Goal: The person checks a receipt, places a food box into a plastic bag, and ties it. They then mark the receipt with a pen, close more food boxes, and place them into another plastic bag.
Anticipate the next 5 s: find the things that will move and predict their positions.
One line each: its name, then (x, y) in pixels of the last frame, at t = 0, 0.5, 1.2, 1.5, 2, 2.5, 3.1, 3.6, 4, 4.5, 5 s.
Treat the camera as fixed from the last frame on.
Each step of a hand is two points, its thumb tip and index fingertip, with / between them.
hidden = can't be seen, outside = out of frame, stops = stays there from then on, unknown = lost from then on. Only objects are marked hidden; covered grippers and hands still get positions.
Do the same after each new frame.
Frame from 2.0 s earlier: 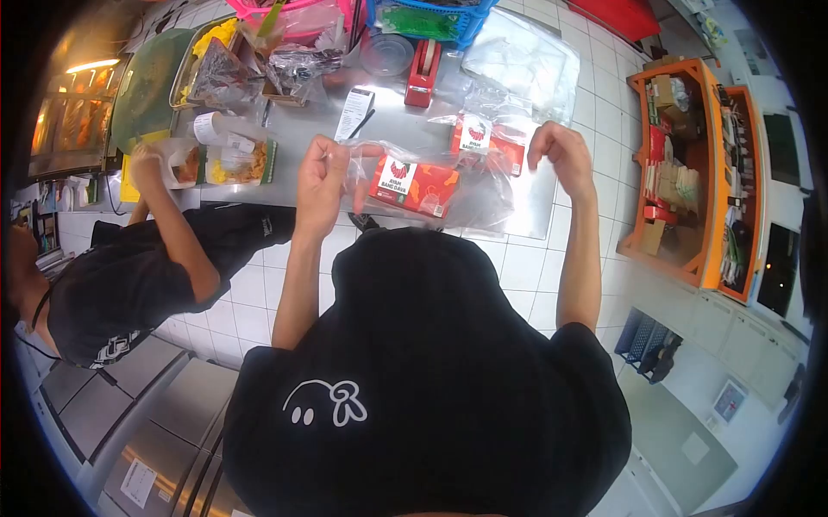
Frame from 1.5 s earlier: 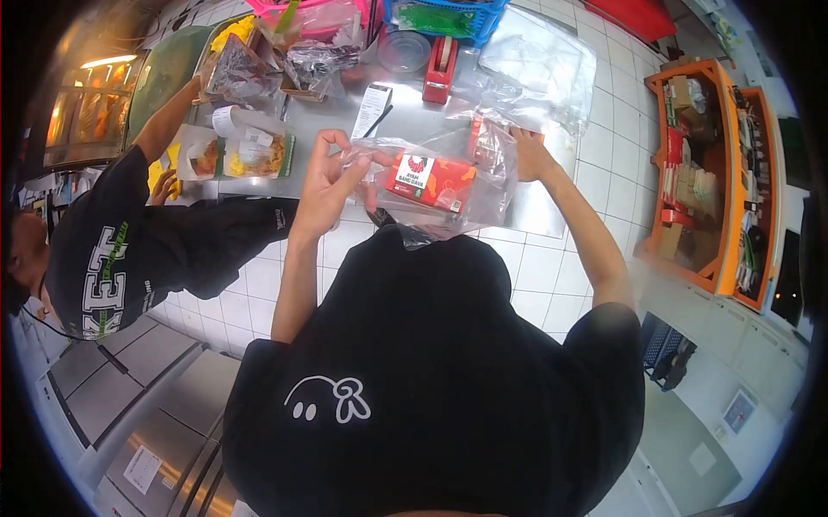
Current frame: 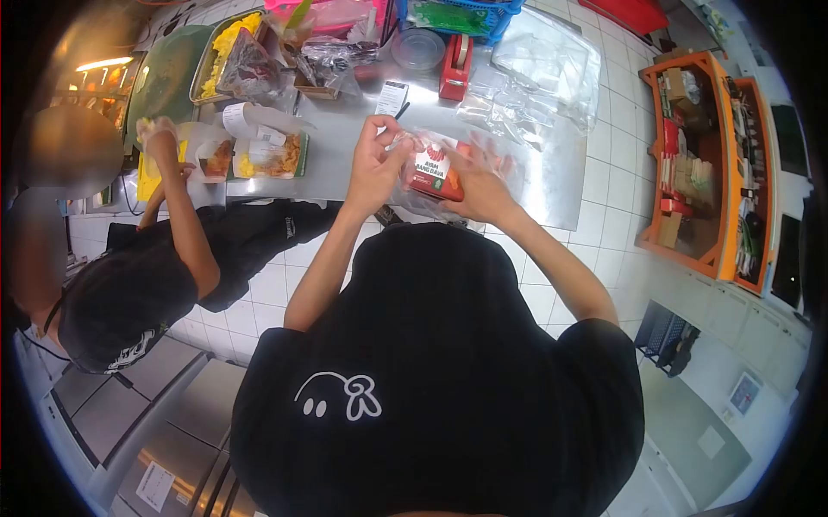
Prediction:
red food box: (444, 171) (474, 180) (463, 182) stops
clear plastic bag: (453, 174) (479, 185) (465, 186) (457, 193) stops
long white receipt: (391, 101) (391, 101) (391, 101) (386, 123) (353, 157) (361, 158) (333, 168) (418, 129) (400, 121) (406, 113) (384, 183)
left hand: (409, 136)/(395, 128) (436, 146)/(421, 131) (389, 142)/(390, 132) (374, 167)/(353, 157) (352, 164)/(341, 145) (368, 213)/(364, 201) (327, 186)/(313, 120) (423, 229)/(432, 237) (418, 222)/(425, 228) (416, 218)/(422, 228) (358, 121)/(368, 96)
right hand: (446, 200)/(449, 145) (523, 211)/(512, 158) (503, 156)/(499, 145) (580, 184)/(570, 172) (373, 141)/(369, 157) (363, 121)/(353, 110) (374, 169)/(345, 137) outside outside outside (406, 163)/(389, 125)

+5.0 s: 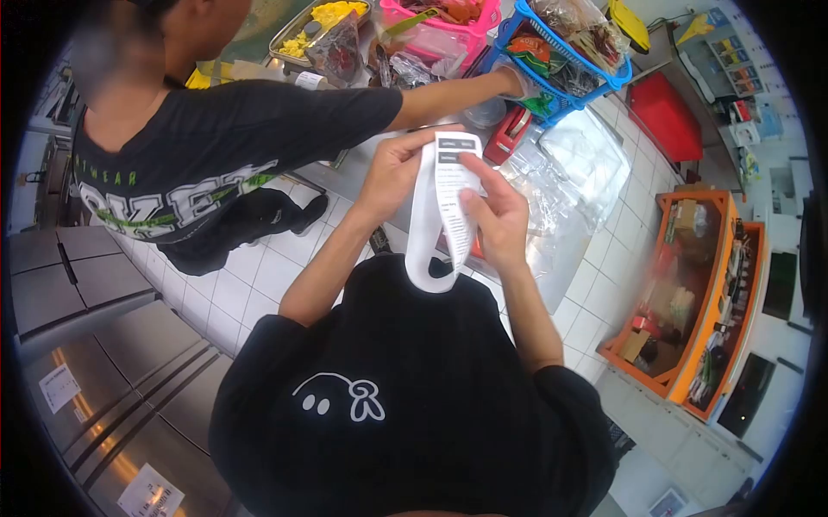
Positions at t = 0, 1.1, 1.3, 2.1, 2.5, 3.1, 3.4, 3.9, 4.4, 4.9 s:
red food box: (477, 235) (477, 235) (477, 235) (477, 235) (477, 235) (477, 235) (477, 235) (514, 241) (498, 235) (493, 226)
clear plastic bag: (479, 246) (479, 246) (479, 246) (479, 246) (479, 246) (507, 232) (514, 233) (527, 242) (518, 234) (512, 223)
long white receipt: (442, 200) (500, 169) (494, 171) (500, 218) (467, 217) (460, 219) (469, 217) (517, 243) (490, 224) (487, 218)
left hand: (437, 142)/(452, 126) (505, 129)/(519, 126) (499, 130)/(511, 124) (477, 211)/(491, 172) (441, 202)/(442, 172) (477, 221)/(470, 176) (479, 223)/(477, 179) (505, 223)/(511, 200) (537, 277)/(554, 226) (539, 266)/(555, 237)
right hand: (463, 194)/(459, 157) (502, 230)/(496, 222) (516, 232)/(517, 234) (511, 227)/(501, 227) (486, 228)/(489, 206) (445, 235)/(438, 215) (461, 238)/(460, 222) (573, 255)/(595, 238) (547, 251)/(542, 251) (497, 231)/(508, 207)

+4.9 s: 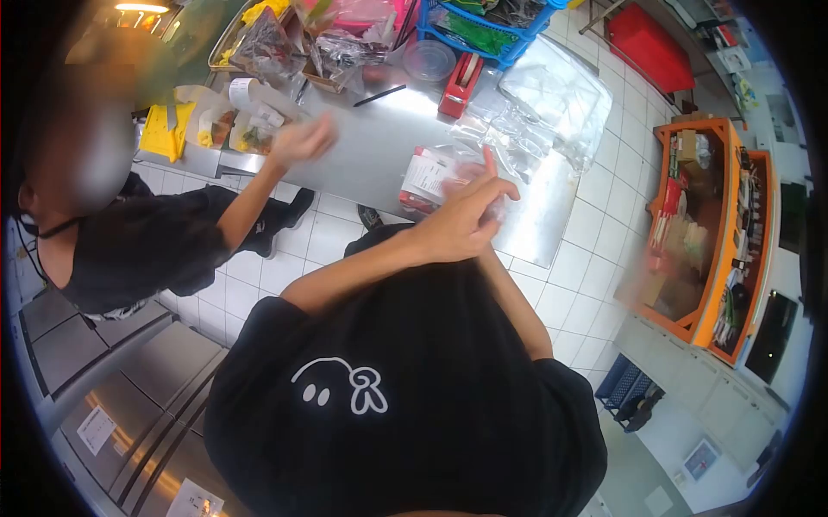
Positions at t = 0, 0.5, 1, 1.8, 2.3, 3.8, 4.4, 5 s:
red food box: (439, 185) (473, 187) (519, 226) (295, 224) (374, 174) (427, 182) (413, 185) (406, 183)
clear plastic bag: (452, 178) (474, 183) (505, 209) (296, 236) (394, 181) (428, 185) (421, 185) (417, 180)
long white receipt: (428, 177) (444, 170) (514, 216) (293, 217) (382, 177) (435, 183) (408, 168) (405, 173)
left hand: (493, 221)/(506, 185) (486, 194)/(496, 166) (521, 171)/(521, 177) (290, 220)/(265, 231) (426, 186)/(419, 173) (433, 186)/(435, 174) (439, 188)/(438, 183) (443, 188)/(440, 183)
right hand: (448, 190)/(459, 160) (469, 172)/(468, 162) (508, 223)/(500, 184) (411, 43)/(404, 34) (365, 31)/(365, 27) (449, 189)/(449, 186) (449, 184)/(447, 182) (448, 181)/(445, 182)

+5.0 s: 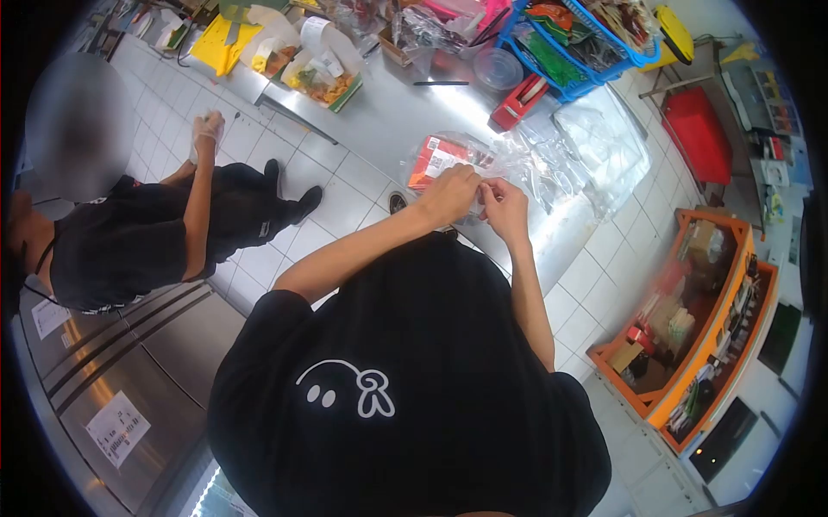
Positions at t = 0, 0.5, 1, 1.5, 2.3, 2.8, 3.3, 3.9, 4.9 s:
red food box: (446, 169) (439, 168) (447, 157) (450, 158) (443, 170) (453, 171) (455, 173) (458, 171) (635, 364)
clear plastic bag: (454, 172) (449, 172) (456, 170) (458, 166) (455, 174) (460, 175) (461, 174) (470, 176) (639, 359)
long white receipt: (445, 162) (439, 157) hidden hidden hidden hidden (464, 178) hidden (633, 364)
left hand: (476, 187)/(475, 182) (476, 183)/(474, 178) (482, 192)/(480, 179) (479, 192)/(476, 183) (478, 177)/(473, 176) (480, 178)/(477, 175) (481, 182)/(478, 177) (482, 180)/(493, 163) (651, 359)/(660, 355)
right hand: (483, 183)/(479, 183) (482, 181)/(479, 181) (483, 181)/(484, 182) (489, 178)/(489, 178) (490, 177)/(488, 178) (491, 180)/(490, 177) (491, 184)/(491, 183) (479, 197)/(483, 198) (636, 347)/(639, 345)

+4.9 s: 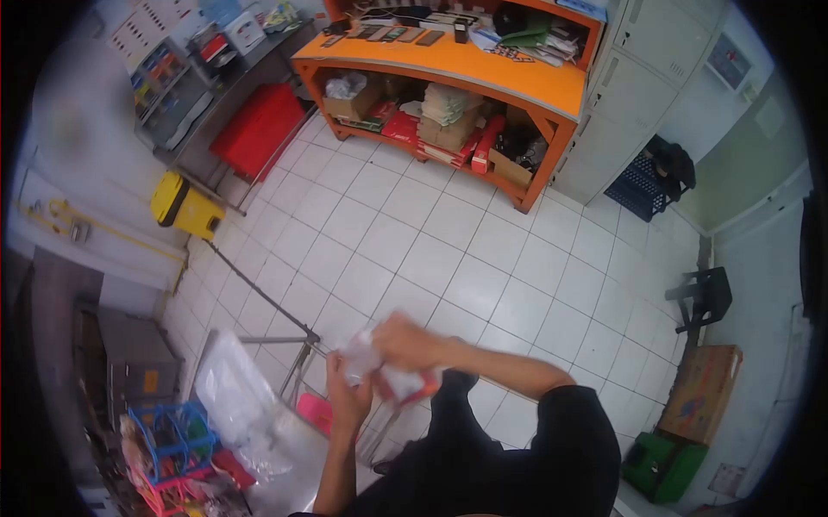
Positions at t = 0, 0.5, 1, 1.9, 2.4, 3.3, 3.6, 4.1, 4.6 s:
red food box: (402, 368) (526, 76) hidden hidden hidden hidden hidden hidden hidden
clear plastic bag: (391, 366) (529, 77) hidden hidden hidden hidden hidden hidden hidden
long white receipt: (400, 377) (525, 70) hidden hidden hidden hidden hidden hidden hidden
left hand: (372, 366)/(360, 348) (373, 409)/(370, 412) (335, 464)/(344, 465) outside outside outside outside outside outside
right hand: (386, 357)/(382, 351) (535, 59)/(543, 62) (412, 274)/(408, 273) outside outside outside outside outside outside/(178, 508)

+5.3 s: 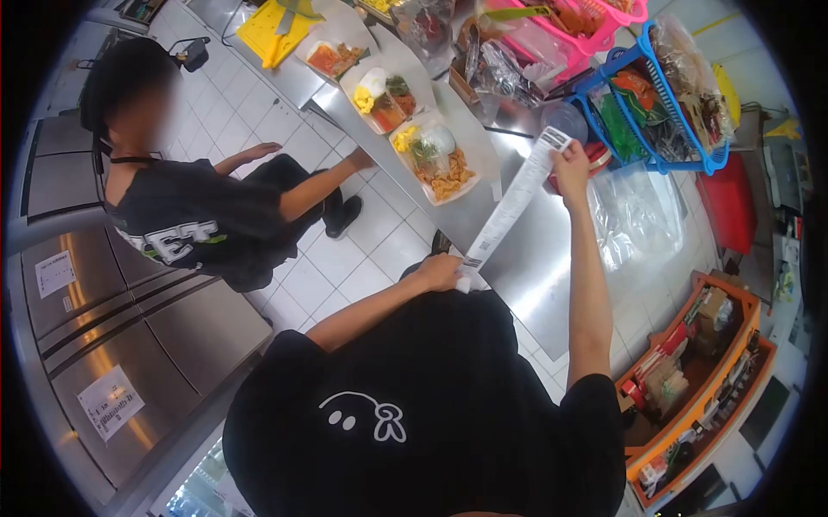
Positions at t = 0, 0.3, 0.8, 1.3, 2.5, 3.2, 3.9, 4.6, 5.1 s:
long white receipt: (515, 204) (499, 214) (506, 198) (503, 209) (510, 220) stops
black pen: (510, 132) (510, 132) (506, 130) (538, 125) (565, 238) (544, 240) (536, 217) (544, 228) (537, 232)
left hand: (460, 271)/(461, 261) (448, 269)/(441, 265) (490, 241)/(504, 216) (486, 245)/(499, 203) (504, 236)/(522, 192) stops
right hand: (551, 147)/(555, 135) (530, 165)/(537, 147) (522, 151)/(522, 123) (540, 148)/(549, 142) (552, 232)/(559, 219) (540, 223)/(543, 220) (518, 223)/(518, 208) (539, 214)/(533, 217) (524, 218)/(527, 220)

